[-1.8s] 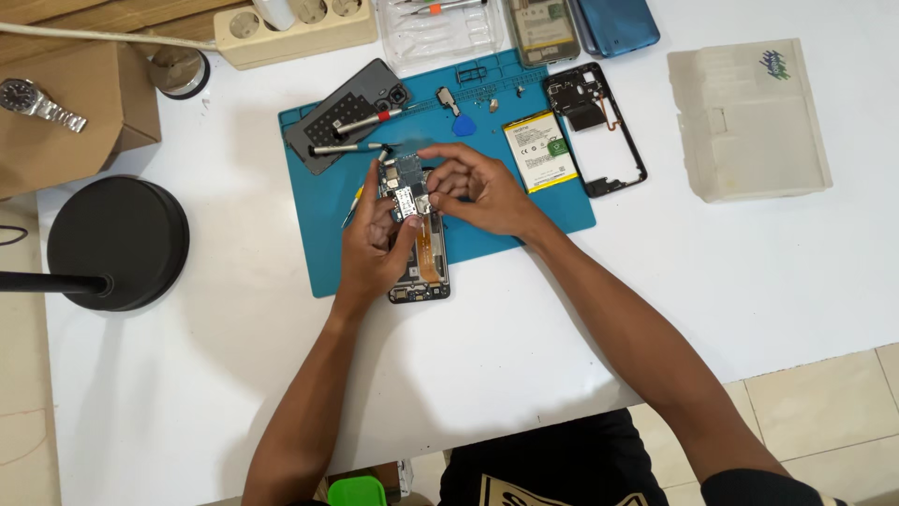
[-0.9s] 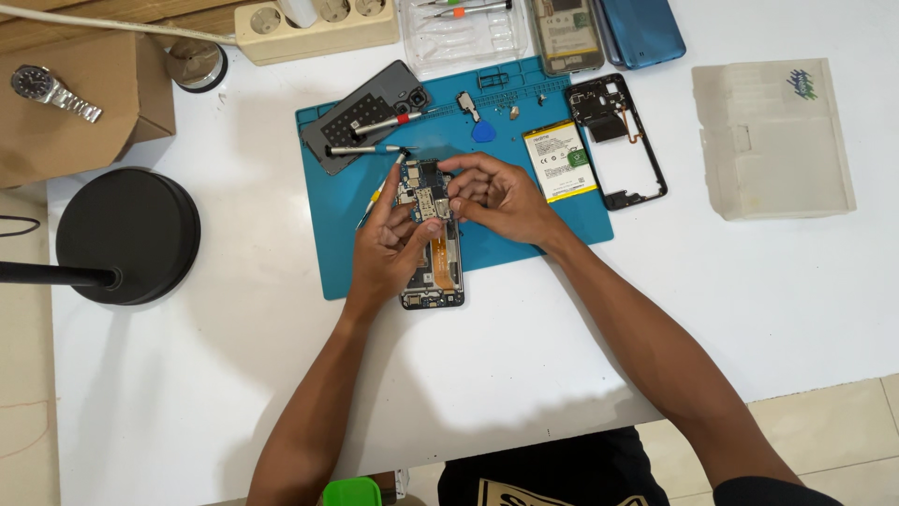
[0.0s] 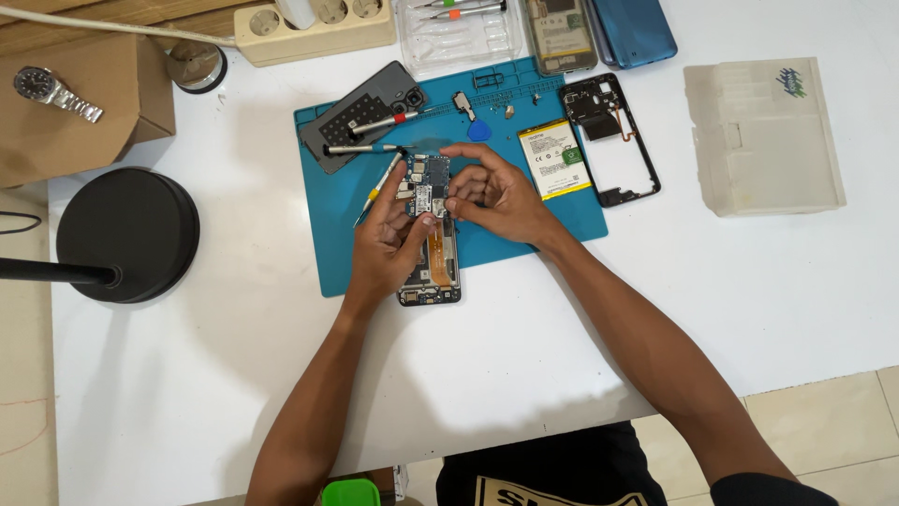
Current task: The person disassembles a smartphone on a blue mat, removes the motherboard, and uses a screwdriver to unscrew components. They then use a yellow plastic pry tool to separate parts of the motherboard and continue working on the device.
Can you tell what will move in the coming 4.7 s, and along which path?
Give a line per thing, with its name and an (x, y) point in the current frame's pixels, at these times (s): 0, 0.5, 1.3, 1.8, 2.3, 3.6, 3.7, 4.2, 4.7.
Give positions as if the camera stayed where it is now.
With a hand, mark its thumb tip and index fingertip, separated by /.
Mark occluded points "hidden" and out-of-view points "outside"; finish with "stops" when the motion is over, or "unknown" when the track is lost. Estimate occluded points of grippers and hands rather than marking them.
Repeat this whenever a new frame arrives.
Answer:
blue smartphone motherboard: (427, 184) (427, 186) (432, 189) (436, 190) (443, 190) (439, 187) (439, 187) (443, 191) (446, 192)
left hand: (430, 220)/(401, 165) (431, 219)/(403, 165) (418, 210)/(408, 165) (423, 215)/(417, 180) (429, 220)/(422, 184) (427, 217)/(421, 185) (427, 217)/(421, 185) (431, 222)/(425, 188) (434, 226)/(427, 190)
right hand: (447, 208)/(439, 151) (447, 206)/(440, 150) (448, 205)/(442, 154) (451, 196)/(443, 154) (455, 179)/(444, 174) (456, 182)/(445, 152) (456, 182)/(445, 151) (450, 189)/(445, 161) (456, 175)/(444, 160)

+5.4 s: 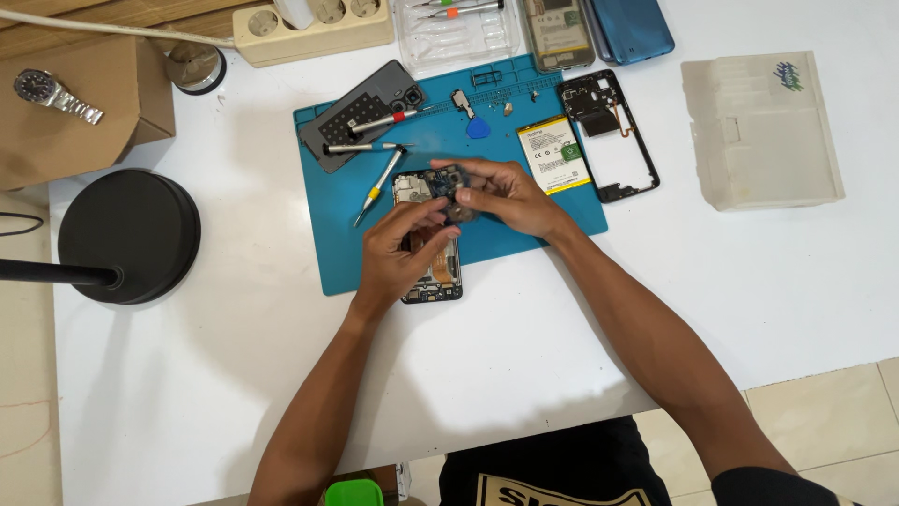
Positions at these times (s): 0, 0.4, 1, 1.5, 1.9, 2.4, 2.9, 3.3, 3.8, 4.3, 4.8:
left hand: (456, 235)/(447, 202) (449, 227)/(440, 198) (456, 231)/(444, 190) (455, 232)/(442, 189) (455, 232)/(443, 191) (454, 229)/(441, 189) (462, 244)/(437, 182) (441, 226)/(432, 187) (447, 235)/(437, 195) stops
right hand: (457, 194)/(434, 162) (458, 184)/(436, 162) (455, 184)/(435, 167) (462, 186)/(435, 161) (458, 188)/(434, 166) (458, 188)/(436, 165) (450, 211)/(432, 158) (450, 202)/(440, 161) (465, 191)/(451, 161) stops

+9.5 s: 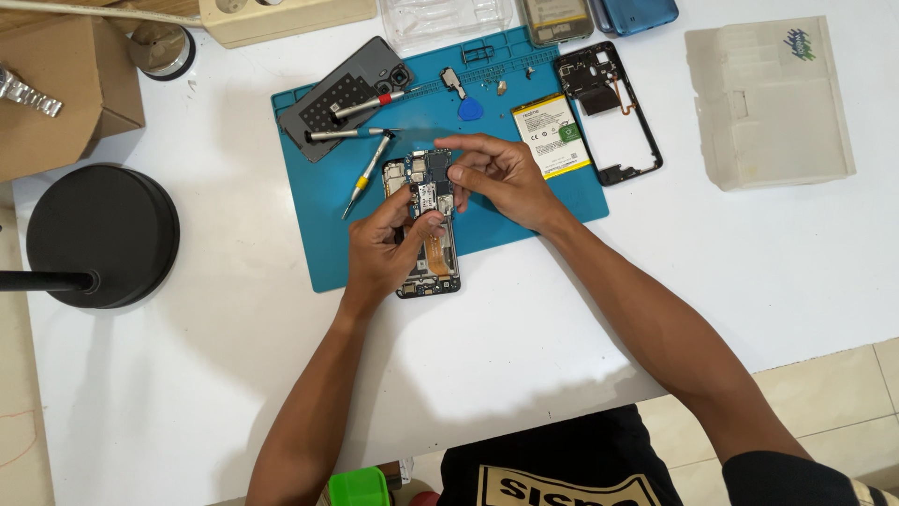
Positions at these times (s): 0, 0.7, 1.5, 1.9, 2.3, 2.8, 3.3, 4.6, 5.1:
silver screwdriver with yellow band: (365, 177) (365, 177) (365, 177) (365, 177) (365, 177) (365, 177) (365, 177) (366, 173) (357, 151)
left hand: (436, 218)/(429, 183) (437, 216)/(431, 180) (441, 219)/(432, 180) (442, 219)/(434, 182) (441, 218)/(434, 183) (442, 220)/(433, 182) (441, 218)/(433, 183) (372, 179)/(361, 163) (359, 173)/(362, 157)
right hand: (453, 176)/(437, 146) (455, 175)/(440, 144) (456, 155)/(440, 150) (459, 156)/(441, 148) (458, 158)/(440, 149) (457, 159)/(440, 148) (455, 164)/(437, 146) (439, 179)/(432, 131) (435, 181)/(426, 132)

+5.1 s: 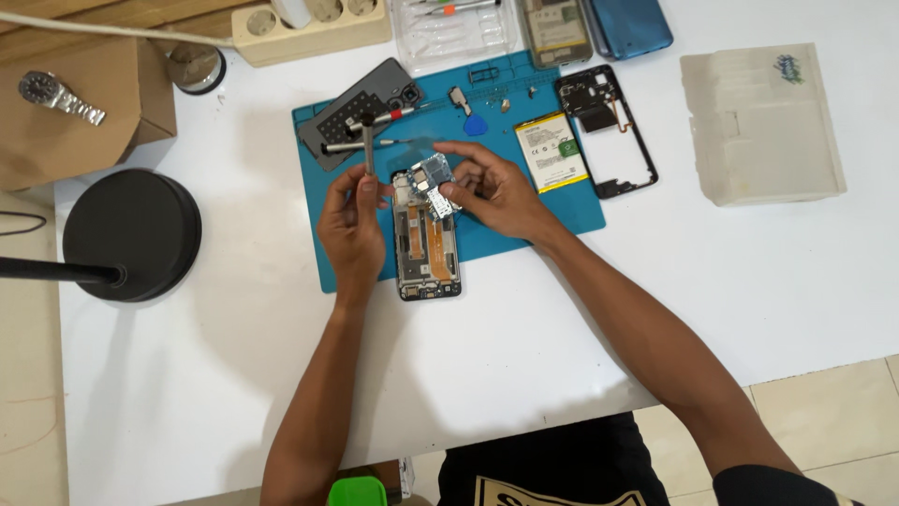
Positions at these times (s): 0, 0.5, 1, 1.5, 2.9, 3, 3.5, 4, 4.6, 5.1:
silver screwdriver with yellow band: (369, 163) (367, 167) (367, 177) (361, 179) (377, 181) (379, 179) stops
left hand: (370, 183)/(374, 170) (383, 174)/(381, 166) (389, 185)/(378, 173) (381, 185)/(374, 171) (405, 181)/(392, 182) (406, 182)/(393, 180) stops
right hand: (442, 193)/(435, 147) (442, 195)/(433, 154) (447, 190)/(438, 149) (447, 190)/(437, 155) (447, 189)/(439, 182) (445, 191)/(436, 182) (446, 190)/(437, 183) (443, 195)/(436, 188) (443, 192)/(437, 187) (447, 184)/(438, 179)

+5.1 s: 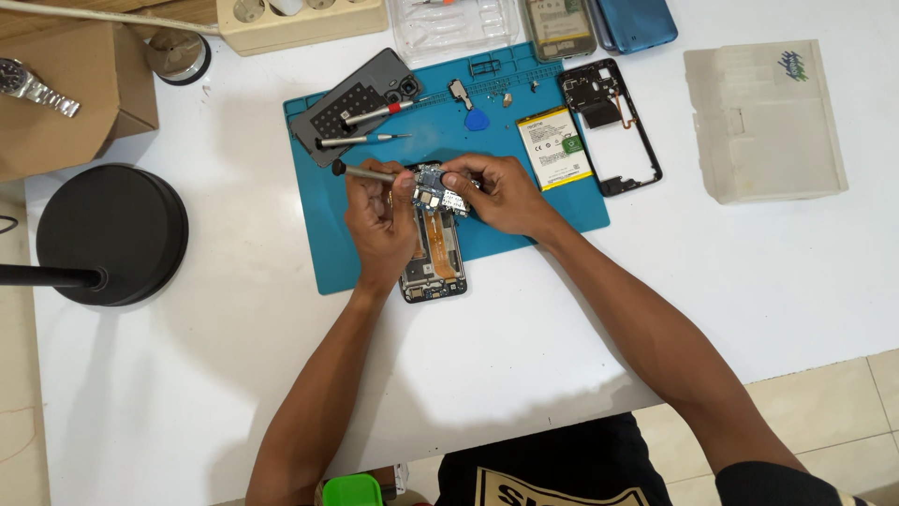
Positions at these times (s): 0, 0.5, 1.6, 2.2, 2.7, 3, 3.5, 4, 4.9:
blue smartphone motherboard: (438, 191) (438, 191) (435, 196) (434, 197) (434, 194) (434, 191) (432, 187) (437, 184) (437, 171)
right hand: (443, 180)/(433, 174) (440, 178)/(432, 173) (440, 188)/(433, 180) (439, 189)/(433, 183) (442, 185)/(436, 177) (443, 183)/(437, 175) (444, 181)/(438, 172) (442, 184)/(444, 173) (446, 179)/(453, 166)

